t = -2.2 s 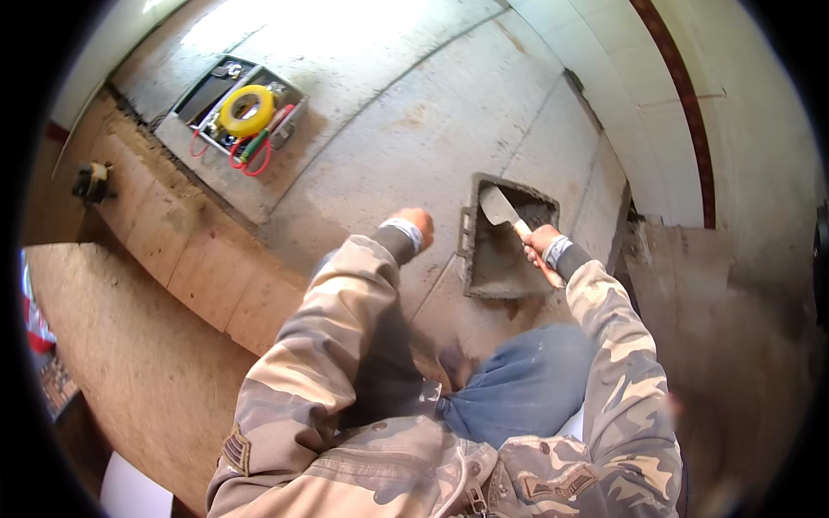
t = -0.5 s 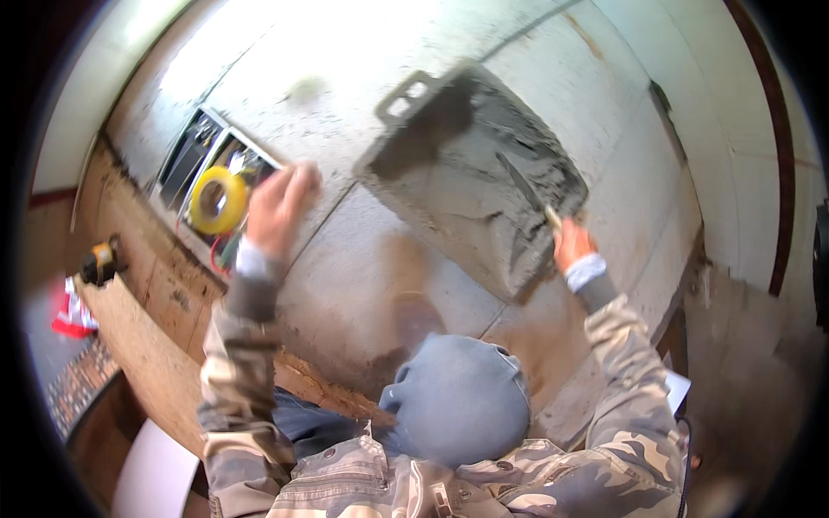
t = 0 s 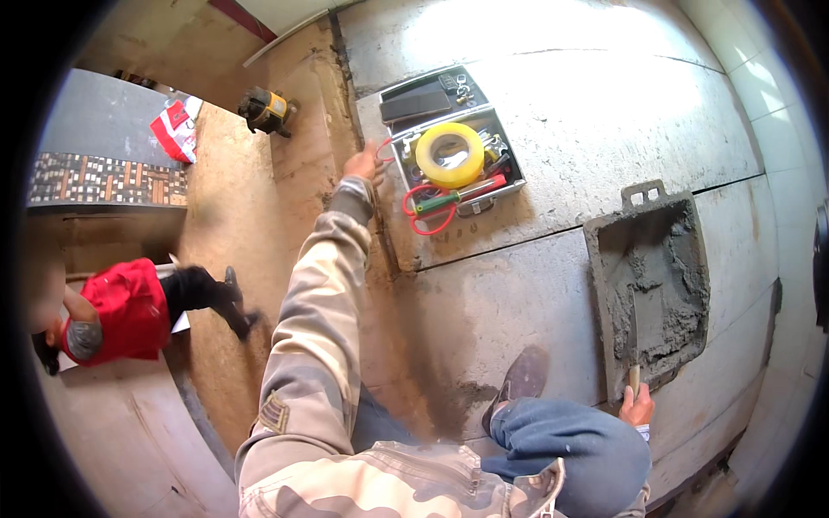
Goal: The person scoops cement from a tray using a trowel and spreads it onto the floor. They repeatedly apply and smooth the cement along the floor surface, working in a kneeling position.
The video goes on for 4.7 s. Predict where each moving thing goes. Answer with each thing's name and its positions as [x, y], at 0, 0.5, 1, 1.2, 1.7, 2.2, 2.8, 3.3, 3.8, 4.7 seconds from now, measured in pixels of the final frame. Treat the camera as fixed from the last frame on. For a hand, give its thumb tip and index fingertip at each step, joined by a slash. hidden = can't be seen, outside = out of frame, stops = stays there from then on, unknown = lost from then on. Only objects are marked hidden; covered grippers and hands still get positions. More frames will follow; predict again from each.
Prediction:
wooden-handled steel trowel: [635, 350] [623, 349] [512, 236] stops
open metal toolbox with yellow tape and tools: [448, 142] [432, 146] [435, 149] [449, 164] [436, 197] [550, 247] [650, 445] outside outside outside
left hand: [365, 137]/[376, 152] [357, 109]/[370, 126] [356, 132]/[377, 152] [367, 153]/[390, 168] [349, 187]/[369, 188] [407, 165]/[430, 205] [701, 436]/[684, 381] [619, 508]/[614, 499] outside/[587, 511] [529, 489]/[511, 483]
right hand: [629, 389]/[634, 388] [617, 391]/[622, 394] [528, 272]/[535, 256] [528, 182]/[542, 184] [505, 229]/[510, 237] [610, 324]/[608, 320] outside/[591, 516] outside outside [595, 471]/[598, 463]

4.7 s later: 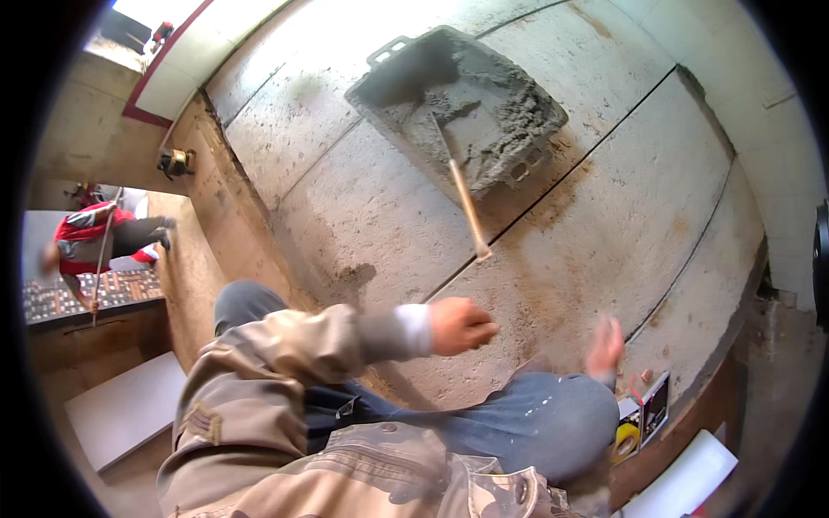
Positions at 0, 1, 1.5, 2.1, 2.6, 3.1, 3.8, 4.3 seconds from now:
wooden-handled steel trowel: [456, 174] [501, 153] [519, 148] [538, 163] [527, 247] [538, 403] [537, 456] [534, 435]
left hand: [498, 334]/[483, 341] [481, 318]/[494, 314] [347, 425]/[365, 407] [378, 416]/[388, 409] [387, 383]/[389, 380] [482, 382]/[482, 380] [500, 379]/[505, 369] [494, 416]/[508, 401]
right hand: [597, 330]/[599, 325] [554, 184]/[574, 184] [550, 171]/[569, 183] [562, 177]/[578, 199] [532, 283]/[528, 297] [499, 421]/[492, 421] [503, 466]/[503, 470] [503, 447]/[498, 454]

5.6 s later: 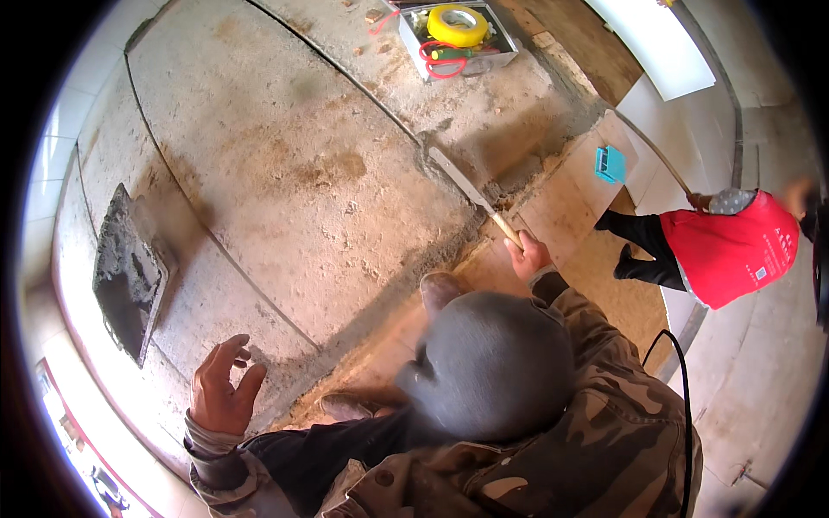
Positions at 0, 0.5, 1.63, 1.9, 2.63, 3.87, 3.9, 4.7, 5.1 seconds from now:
wooden-handled steel trowel: [479, 199] [468, 203] [479, 202] [482, 205] [510, 220] [435, 146] [436, 145] [441, 145] [442, 147]
left hand: [258, 373]/[243, 341] [260, 370]/[246, 338] [261, 374]/[246, 343] [260, 376]/[244, 343] [263, 390]/[244, 358] [260, 375]/[243, 346] stops
right hand: [505, 240]/[517, 243] [493, 247]/[506, 250] [503, 244]/[515, 245] [512, 249]/[519, 246] [509, 261]/[510, 270] [461, 183]/[476, 184] stops

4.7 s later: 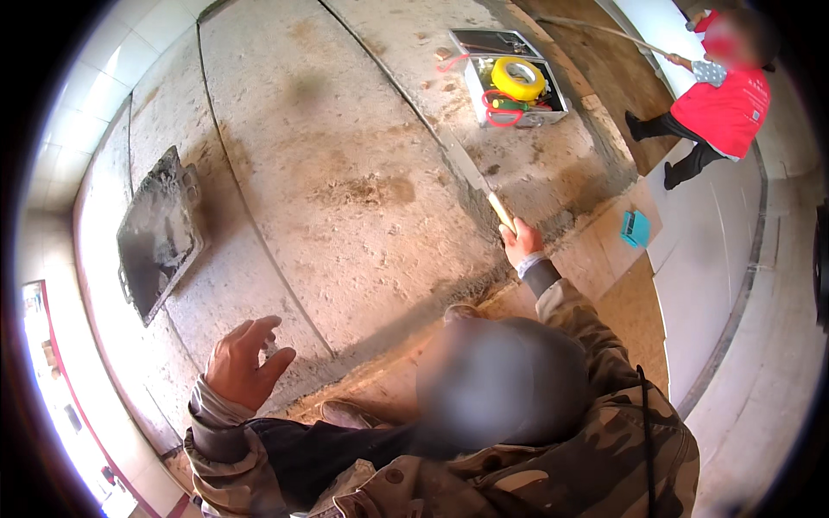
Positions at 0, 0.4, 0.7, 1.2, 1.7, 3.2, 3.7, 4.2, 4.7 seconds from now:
wooden-handled steel trowel: [484, 186] [486, 189] [473, 189] [501, 252] [367, 187] [252, 226] [451, 109] [447, 129] [451, 149]
left hand: [284, 355]/[274, 324] [288, 357]/[276, 325] [289, 352]/[280, 321] [297, 384]/[282, 342] [349, 389]/[342, 374] [296, 413]/[282, 383] [287, 387]/[275, 354] [291, 377]/[276, 344] [294, 375]/[280, 339]
right hand: [498, 224]/[511, 227] [499, 225]/[509, 230] [485, 220]/[486, 244] [519, 324]/[524, 335] [421, 213]/[443, 219] [291, 222]/[314, 224] [469, 160]/[481, 163] [466, 165]/[477, 163] [471, 185]/[481, 184]

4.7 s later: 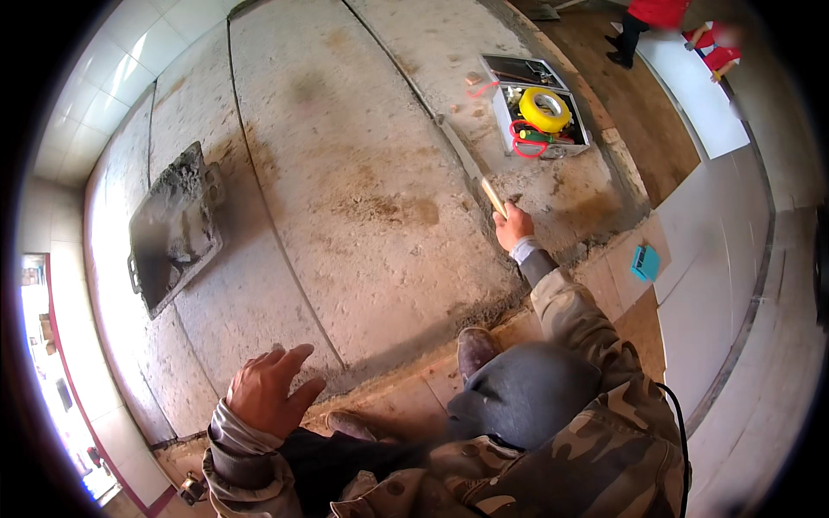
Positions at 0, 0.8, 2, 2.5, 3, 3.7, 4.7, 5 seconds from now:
wooden-handled steel trowel: [478, 176] [486, 179] [481, 178] [501, 211] [454, 115] [458, 128] [479, 187] [515, 260]
left hand: [316, 388]/[304, 351] [319, 381]/[308, 346] [323, 380]/[311, 345] [314, 396]/[301, 359] [310, 439]/[286, 394] [311, 438]/[287, 392] [313, 419]/[295, 377] [316, 426]/[297, 384]
right hand: [494, 213]/[504, 213] [498, 218]/[506, 216] [500, 221]/[507, 220] [492, 250]/[491, 256] [447, 152]/[448, 156] [471, 163]/[478, 160] [493, 224]/[495, 197] [523, 301]/[528, 276]

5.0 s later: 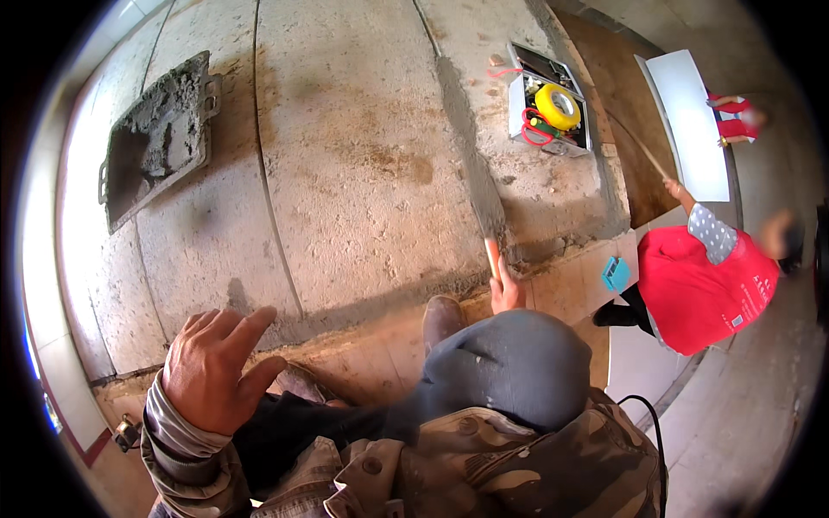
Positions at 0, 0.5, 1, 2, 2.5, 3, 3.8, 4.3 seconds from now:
wooden-handled steel trowel: [491, 241] [400, 168] [187, 99] [147, 165] [147, 329] [80, 297] [184, 149] [147, 169]
left hand: [274, 369]/[262, 315] [307, 408]/[293, 364] [281, 390]/[281, 372] [206, 400]/[214, 368] [127, 400]/[122, 385] [95, 360]/[93, 368] [110, 367]/[110, 364] [109, 349]/[105, 349]
right hand: [491, 283]/[500, 259] [427, 226]/[440, 220] [215, 87]/[235, 77] [155, 147]/[174, 141] [168, 334]/[168, 329] [88, 290]/[97, 285] [192, 143]/[202, 129] [147, 159]/[164, 149]

